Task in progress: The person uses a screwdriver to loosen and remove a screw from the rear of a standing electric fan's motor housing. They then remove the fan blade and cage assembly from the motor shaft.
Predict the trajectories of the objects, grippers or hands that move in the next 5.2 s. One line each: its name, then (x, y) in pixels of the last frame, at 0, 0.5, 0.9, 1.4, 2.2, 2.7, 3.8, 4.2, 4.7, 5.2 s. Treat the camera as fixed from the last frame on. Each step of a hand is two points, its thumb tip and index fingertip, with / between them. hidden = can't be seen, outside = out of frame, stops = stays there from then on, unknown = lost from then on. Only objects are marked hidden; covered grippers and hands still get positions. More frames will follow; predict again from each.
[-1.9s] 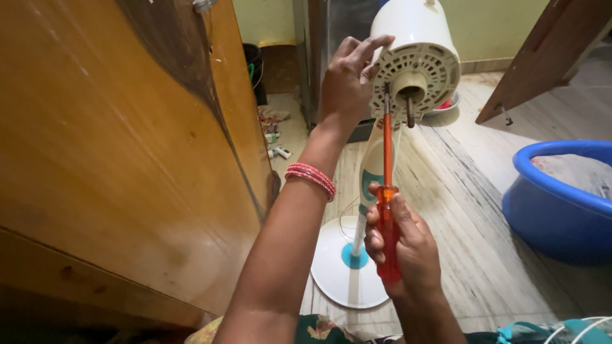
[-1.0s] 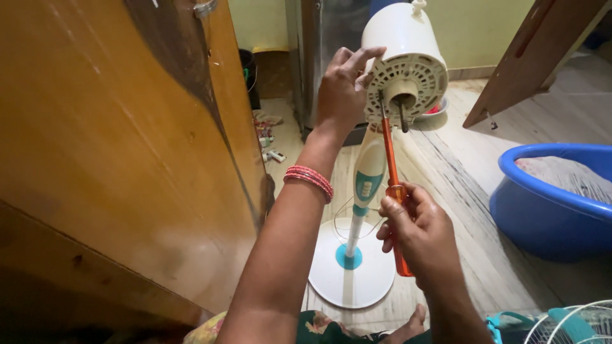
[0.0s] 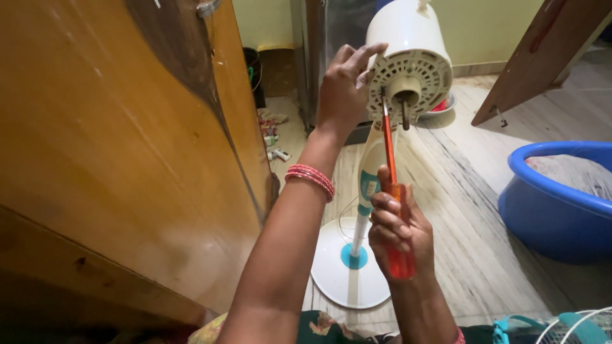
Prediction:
orange-red screwdriver: (393, 185) (414, 211) (442, 193) (441, 179) (442, 176) (438, 178) (450, 166) (473, 148) (470, 153) (434, 170)
right hand: (412, 184)/(382, 169) (409, 219)/(395, 206) (431, 202)/(426, 189) (425, 186)/(430, 186) (425, 185)/(432, 180) (422, 186)/(431, 177) (423, 165)/(438, 176) (475, 139)/(453, 157) (456, 160)/(461, 165) (452, 161)/(413, 154)

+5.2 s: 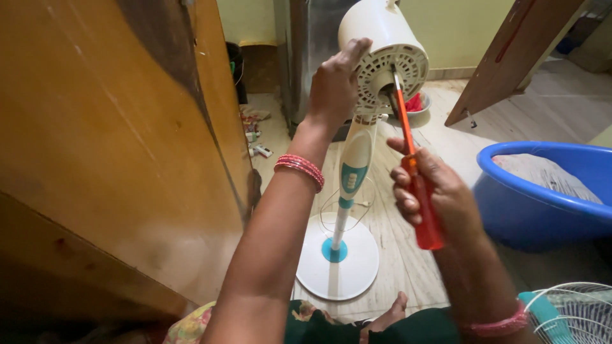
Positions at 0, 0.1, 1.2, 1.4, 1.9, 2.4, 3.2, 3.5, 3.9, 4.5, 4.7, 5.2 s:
orange-red screwdriver: (412, 158) (404, 157) (369, 186) (372, 177) (373, 175) (378, 174) (382, 175) (387, 169) (391, 167) (400, 204) (432, 229) (531, 294)
white and teal pedestal fan: (388, 77) (389, 76) (381, 77) (378, 78) (378, 78) (379, 82) (381, 85) (381, 85) (382, 85) (389, 89) (214, 71) (214, 71)
left hand: (354, 66)/(369, 36) (354, 67)/(366, 39) (351, 70)/(367, 36) (347, 72)/(365, 38) (345, 72)/(366, 36) (349, 71)/(367, 39) (346, 76)/(366, 40) (345, 75)/(366, 41) (345, 76)/(364, 40) (346, 114)/(345, 74) (363, 133)/(353, 106) (490, 244)/(506, 229)
right hand: (428, 149)/(393, 143) (424, 151)/(388, 142) (359, 189)/(357, 182) (362, 181)/(360, 178) (361, 176)/(363, 170) (364, 178)/(377, 167) (369, 174)/(366, 169) (374, 166)/(369, 169) (400, 155)/(371, 153) (399, 205)/(377, 194) (434, 247)/(413, 226) (528, 311)/(521, 304)

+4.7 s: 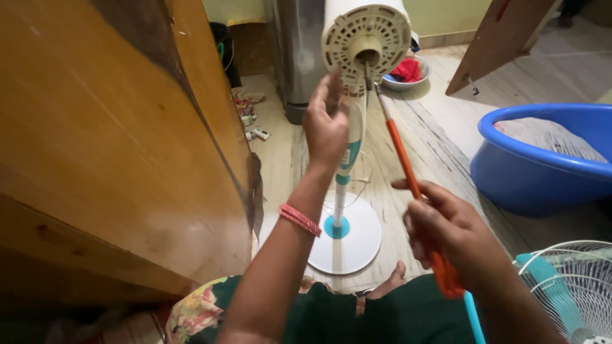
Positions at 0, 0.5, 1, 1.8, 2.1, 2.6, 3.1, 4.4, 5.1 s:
orange-red screwdriver: (415, 191) (519, 253) (500, 207) (436, 136) (435, 138) (445, 139) (470, 120) (427, 78) (423, 66)
left hand: (346, 100)/(334, 71) (476, 206)/(492, 189) (444, 193)/(460, 183) (390, 169)/(397, 159) (398, 168)/(403, 156) (413, 163)/(416, 152) (428, 123)/(438, 123) (377, 67)/(389, 69) (375, 53)/(384, 51)
right hand: (417, 207)/(398, 190) (516, 269)/(510, 264) (482, 215)/(475, 207) (424, 144)/(428, 138) (422, 142)/(427, 139) (433, 147)/(438, 146) (436, 128)/(443, 122) (390, 73)/(398, 70) (384, 60)/(396, 54)

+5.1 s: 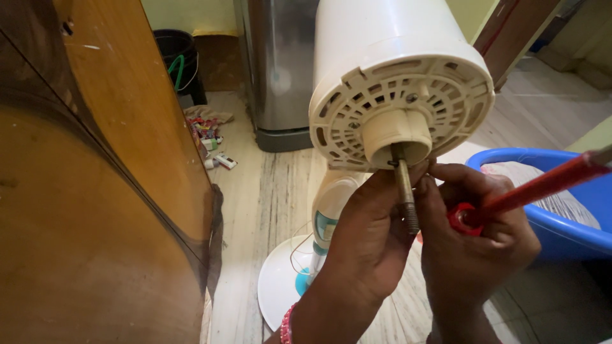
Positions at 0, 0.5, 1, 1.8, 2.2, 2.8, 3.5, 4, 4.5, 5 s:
orange-red screwdriver: (497, 206) (502, 202) (502, 209) (517, 226) (530, 208) (515, 181) (516, 161) (508, 141) (507, 138) (512, 135)
white and teal pedestal fan: (397, 119) (397, 119) (397, 119) (397, 119) (397, 119) (403, 114) (407, 98) (407, 97) (407, 101) (408, 105)
small metal screw: hidden hidden hidden (436, 189) (454, 161) (447, 144) (447, 122) (446, 110) hidden hidden
left hand: (408, 165)/(419, 157) (396, 167)/(415, 163) (409, 171)/(417, 164) (418, 180)/(423, 178) (402, 202)/(367, 184) (426, 199)/(427, 185) (428, 164)/(428, 148) (430, 165)/(429, 147) (432, 173)/(428, 156) (422, 176)/(428, 165)
right hand: (422, 176)/(444, 171) (418, 179)/(442, 168) (420, 182)/(443, 179) (430, 190)/(450, 190) (448, 171)/(476, 166) (439, 149)/(465, 146) (444, 128)/(469, 126) (439, 112)/(461, 111) (437, 117)/(450, 116) (446, 117)/(453, 124)

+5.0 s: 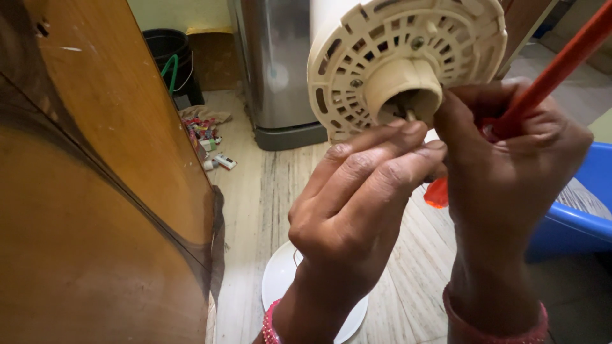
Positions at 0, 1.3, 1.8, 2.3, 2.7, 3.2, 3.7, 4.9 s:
orange-red screwdriver: (518, 110) (539, 86) (525, 74) (520, 72) (531, 76) (550, 111) (536, 148) (519, 170)
white and teal pedestal fan: (404, 76) (396, 84) (393, 85) (373, 99) (381, 105) (383, 107) stops
left hand: (422, 159)/(429, 143) (427, 175)/(427, 164) (436, 196)/(434, 144) outside outside outside outside outside
right hand: (446, 96)/(453, 104) (444, 99)/(493, 36) (441, 100)/(481, 6) (433, 108)/(472, 25) (437, 111)/(473, 39) (442, 107)/(519, 48) (433, 118)/(458, 111) (423, 120)/(444, 107)

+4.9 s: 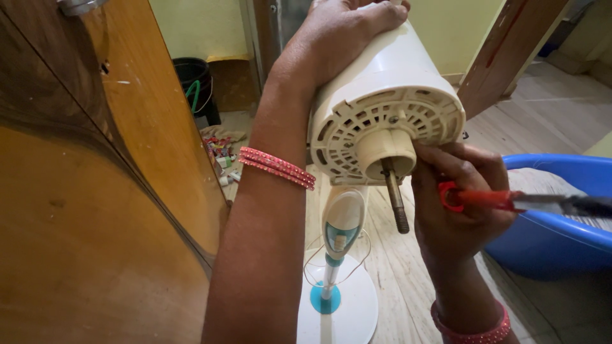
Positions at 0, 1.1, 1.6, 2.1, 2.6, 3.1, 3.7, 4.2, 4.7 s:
left hand: (400, 11)/(398, 17) (400, 10)/(398, 18) (398, 14)/(398, 13) (399, 12)/(399, 14) (397, 14)/(399, 16) (398, 14)/(400, 14) (398, 13)/(398, 16) (399, 16)/(400, 3) (395, 17)/(399, 2)
right hand: (413, 157)/(427, 148) (412, 157)/(429, 153) (414, 156)/(430, 152) (419, 160)/(447, 151) (413, 158)/(433, 157) (413, 157)/(426, 154) (413, 161)/(431, 157) (411, 155)/(427, 146) (416, 160)/(428, 145)

